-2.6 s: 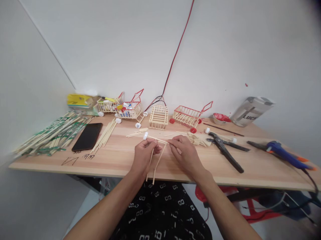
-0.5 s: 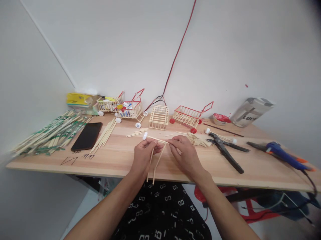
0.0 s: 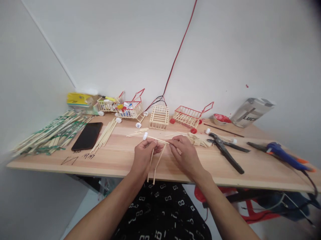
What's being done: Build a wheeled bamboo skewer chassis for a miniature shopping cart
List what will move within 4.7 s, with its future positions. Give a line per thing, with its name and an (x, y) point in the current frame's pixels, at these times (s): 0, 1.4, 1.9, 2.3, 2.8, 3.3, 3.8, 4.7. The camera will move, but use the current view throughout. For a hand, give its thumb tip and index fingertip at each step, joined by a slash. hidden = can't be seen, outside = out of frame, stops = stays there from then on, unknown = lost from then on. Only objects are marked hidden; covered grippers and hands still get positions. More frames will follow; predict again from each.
bamboo axle with two white wheels: (160, 141) (166, 142) (170, 138) stops
blue hot glue gun: (278, 150) (278, 150) (278, 150) (283, 149) (288, 148) (268, 136) (203, 140) (178, 150)
right hand: (173, 145)/(165, 142) (176, 146)/(173, 144) (230, 146)/(225, 145) unknown

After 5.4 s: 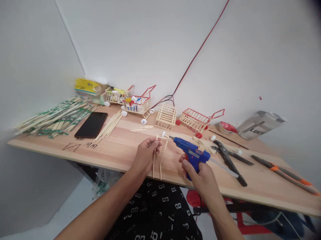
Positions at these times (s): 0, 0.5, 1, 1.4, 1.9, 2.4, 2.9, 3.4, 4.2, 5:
blue hot glue gun: (192, 152) (187, 152) stops
left hand: (161, 141)/(161, 141) (164, 141)/(163, 143) (165, 142)/(163, 146) stops

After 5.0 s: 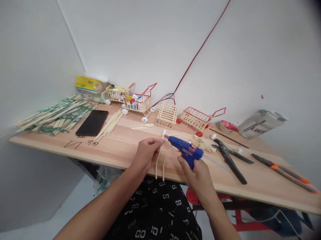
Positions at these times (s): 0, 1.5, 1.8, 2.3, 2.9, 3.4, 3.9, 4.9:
blue hot glue gun: (187, 149) (188, 148) (188, 149) (188, 148) (198, 152) stops
right hand: (180, 156)/(179, 159) (181, 156)/(181, 160) (181, 156)/(181, 159) (181, 156)/(181, 158) (190, 160)/(190, 165) (190, 161)/(190, 167) (191, 160)/(189, 163) (191, 159)/(190, 161)

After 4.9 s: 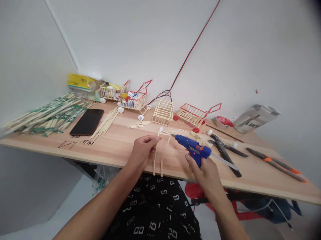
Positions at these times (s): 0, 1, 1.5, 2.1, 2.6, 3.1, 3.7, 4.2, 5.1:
blue hot glue gun: (194, 147) (194, 148) (194, 148) (194, 153) (183, 145) stops
right hand: (187, 155)/(186, 157) (187, 156)/(186, 158) (187, 154)/(186, 157) (186, 160)/(187, 161) (176, 154)/(176, 154) (176, 153)/(176, 153) (174, 155)/(173, 154) (175, 153)/(174, 152) (176, 154)/(177, 159)

